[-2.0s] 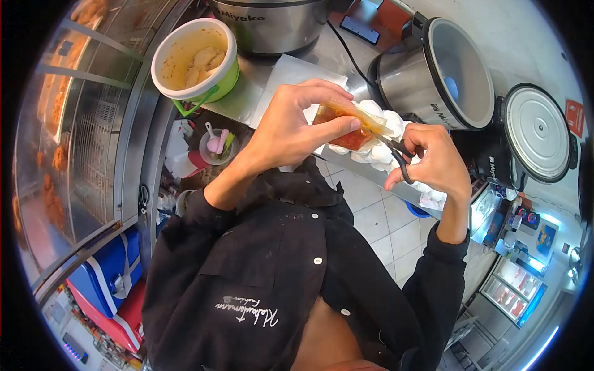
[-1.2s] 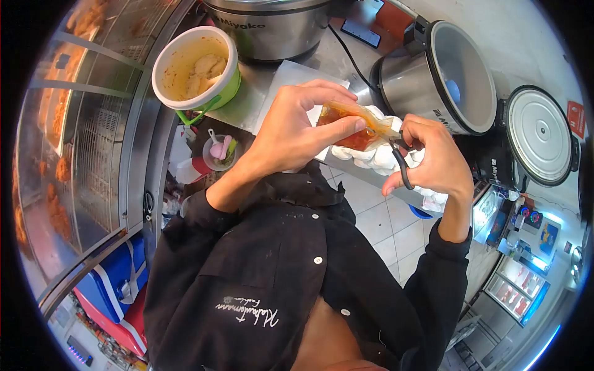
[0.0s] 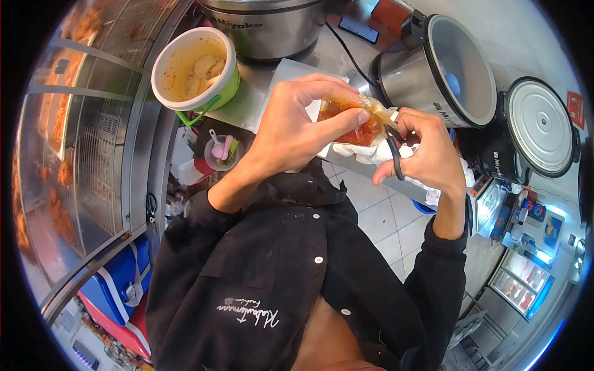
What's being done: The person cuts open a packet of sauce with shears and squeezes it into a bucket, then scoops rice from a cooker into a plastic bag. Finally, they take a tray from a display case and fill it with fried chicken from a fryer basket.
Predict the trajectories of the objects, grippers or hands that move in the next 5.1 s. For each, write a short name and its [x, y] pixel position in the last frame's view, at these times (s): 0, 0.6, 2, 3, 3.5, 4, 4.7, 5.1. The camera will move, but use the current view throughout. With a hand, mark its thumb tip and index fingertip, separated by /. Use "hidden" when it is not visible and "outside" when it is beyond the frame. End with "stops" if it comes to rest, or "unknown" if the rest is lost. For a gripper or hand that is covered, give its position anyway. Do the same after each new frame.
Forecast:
clear packet of red sauce: [351, 124] [349, 123] [359, 128] [344, 136] [214, 212] [193, 248] [198, 247] [188, 246]
black-handled shears: [390, 134] [386, 130] [397, 142] [379, 140] [223, 200] [192, 239] [198, 237] [197, 215]
left hand: [360, 117]/[357, 100] [357, 115]/[355, 101] [363, 123]/[364, 109] [348, 128]/[347, 114] [212, 212]/[208, 210] [188, 246]/[187, 244] [193, 243]/[194, 242] [182, 247]/[182, 244]
right hand: [375, 181]/[411, 142] [368, 173]/[410, 147] [387, 183]/[430, 154] [368, 182]/[409, 152] [237, 218]/[235, 184] [200, 249]/[200, 230] [203, 244]/[208, 232] [206, 220]/[199, 204]

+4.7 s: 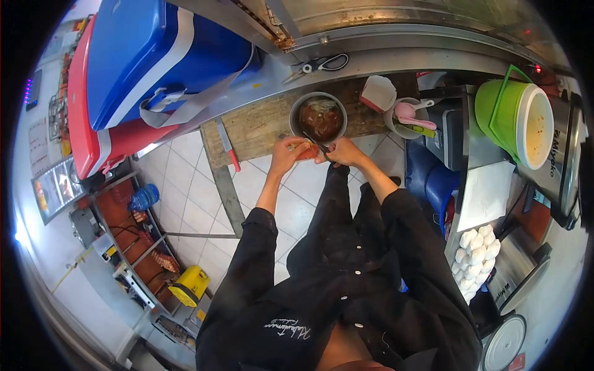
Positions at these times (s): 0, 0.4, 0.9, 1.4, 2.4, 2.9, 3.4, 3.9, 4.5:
clear packet of red sauce: [304, 151] [305, 142] [364, 134] [443, 163] [565, 141] [555, 132] [552, 113] [550, 120] [549, 117]
black-handled shears: [320, 146] [350, 134] [470, 163] [483, 162] [509, 160] stops
left hand: [307, 142]/[306, 140] [300, 134]/[300, 131] [360, 130]/[360, 124] [442, 157]/[442, 152] [573, 133]/[568, 123] [559, 119]/[555, 119] [554, 107]/[543, 91] [557, 120]/[560, 113] [552, 112]/[553, 110]
right hand: [317, 159]/[335, 155] [352, 148]/[366, 130] [472, 185]/[490, 170] [498, 147]/[498, 142] [529, 176]/[530, 174] [557, 142]/[566, 137] [555, 123]/[558, 110] [551, 119]/[550, 106] [553, 119]/[552, 108]

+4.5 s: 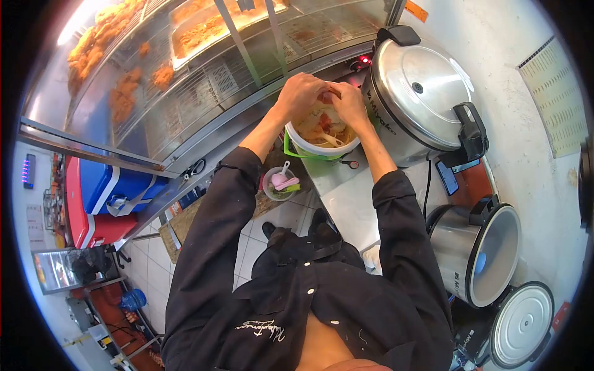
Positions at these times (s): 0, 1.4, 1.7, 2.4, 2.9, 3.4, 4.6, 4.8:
right hand: [333, 91]/[326, 83] [339, 90]/[336, 85] [334, 93]/[334, 87] [336, 96]/[336, 92] [332, 96]/[333, 94] [331, 89]/[331, 84] [332, 98]/[333, 94] [332, 98]/[332, 92]

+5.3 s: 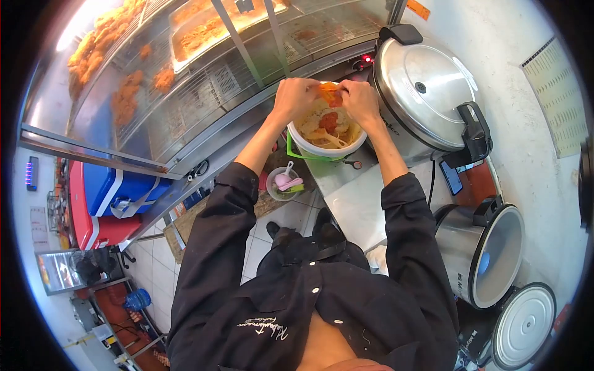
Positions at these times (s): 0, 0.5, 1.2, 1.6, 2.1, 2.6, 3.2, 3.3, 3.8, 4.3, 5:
left hand: [318, 90]/[318, 83] [324, 87]/[327, 85] [318, 83]/[322, 79] [321, 85]/[324, 81] [323, 87]/[327, 81] [316, 89]/[321, 82] [327, 85]/[325, 82] [328, 86]/[326, 83] [325, 88]/[325, 82] [321, 88]/[325, 82] [195, 184]/[194, 178]
right hand: [342, 88]/[339, 86] [334, 97]/[332, 89] [342, 95]/[335, 89] [336, 91]/[333, 85] [335, 91]/[333, 88] [333, 89]/[333, 85] [331, 92]/[335, 86] [331, 91]/[336, 86] [332, 95]/[332, 91] [332, 98]/[335, 92] [298, 105]/[299, 98]

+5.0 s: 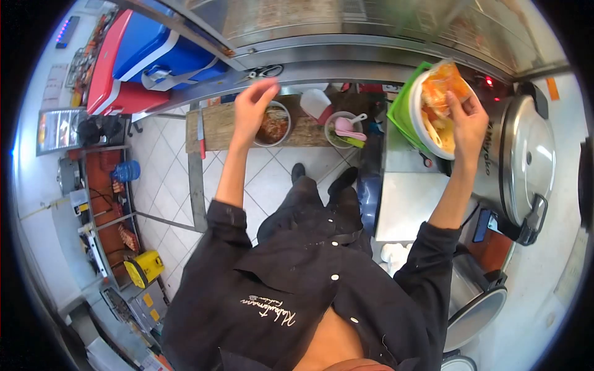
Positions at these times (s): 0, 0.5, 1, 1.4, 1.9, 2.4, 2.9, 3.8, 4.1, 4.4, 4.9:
clear packet of red sauce: [444, 88] [268, 122] [269, 128] stops
blue plastic rice scoop: [466, 320] [466, 320] [466, 320] [466, 320] [452, 306] [460, 301] [463, 288] [463, 295] [456, 306] [456, 303] [467, 316]
left hand: [275, 89]/[275, 81] [196, 175]/[201, 179] [235, 97]/[243, 94] [367, 130]/[372, 132] [458, 192]/[445, 195] [469, 289]/[478, 275] [460, 313]/[471, 292] [461, 314]/[469, 291] [467, 311]/[473, 287] [465, 312]/[473, 290] [466, 303]/[472, 285]
right hand: [447, 89]/[447, 82] [265, 115]/[274, 108] [351, 138]/[356, 130] [474, 331]/[475, 327] [465, 301]/[463, 299] [455, 320]/[457, 319] [457, 306]/[462, 306] [459, 317]/[457, 317] [459, 324]/[456, 322] [457, 321]/[454, 319] [468, 330]/[465, 323]

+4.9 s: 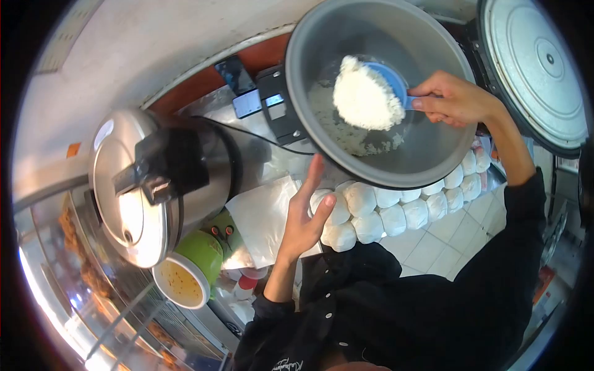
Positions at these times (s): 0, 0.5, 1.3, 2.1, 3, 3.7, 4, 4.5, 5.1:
blue plastic rice scoop: [390, 90] [172, 234] [173, 296] hidden hidden hidden hidden hidden hidden
sliding glass door of the display case: [160, 350] [160, 350] [160, 350] [160, 350] [160, 350] outside [158, 361] [141, 370] [112, 344]
left hand: [334, 196]/[312, 156] [267, 284]/[263, 264] [236, 318]/[234, 306] [448, 307]/[447, 299] [483, 272]/[481, 267] [394, 359]/[392, 356] [364, 353]/[365, 349] [349, 335]/[350, 331] [344, 332]/[347, 327]
right hand: [416, 103]/[405, 102] [194, 270]/[196, 235] [214, 313]/[197, 312] [466, 325]/[465, 322] [449, 345]/[448, 344] outside outside outside [136, 345]/[140, 337]

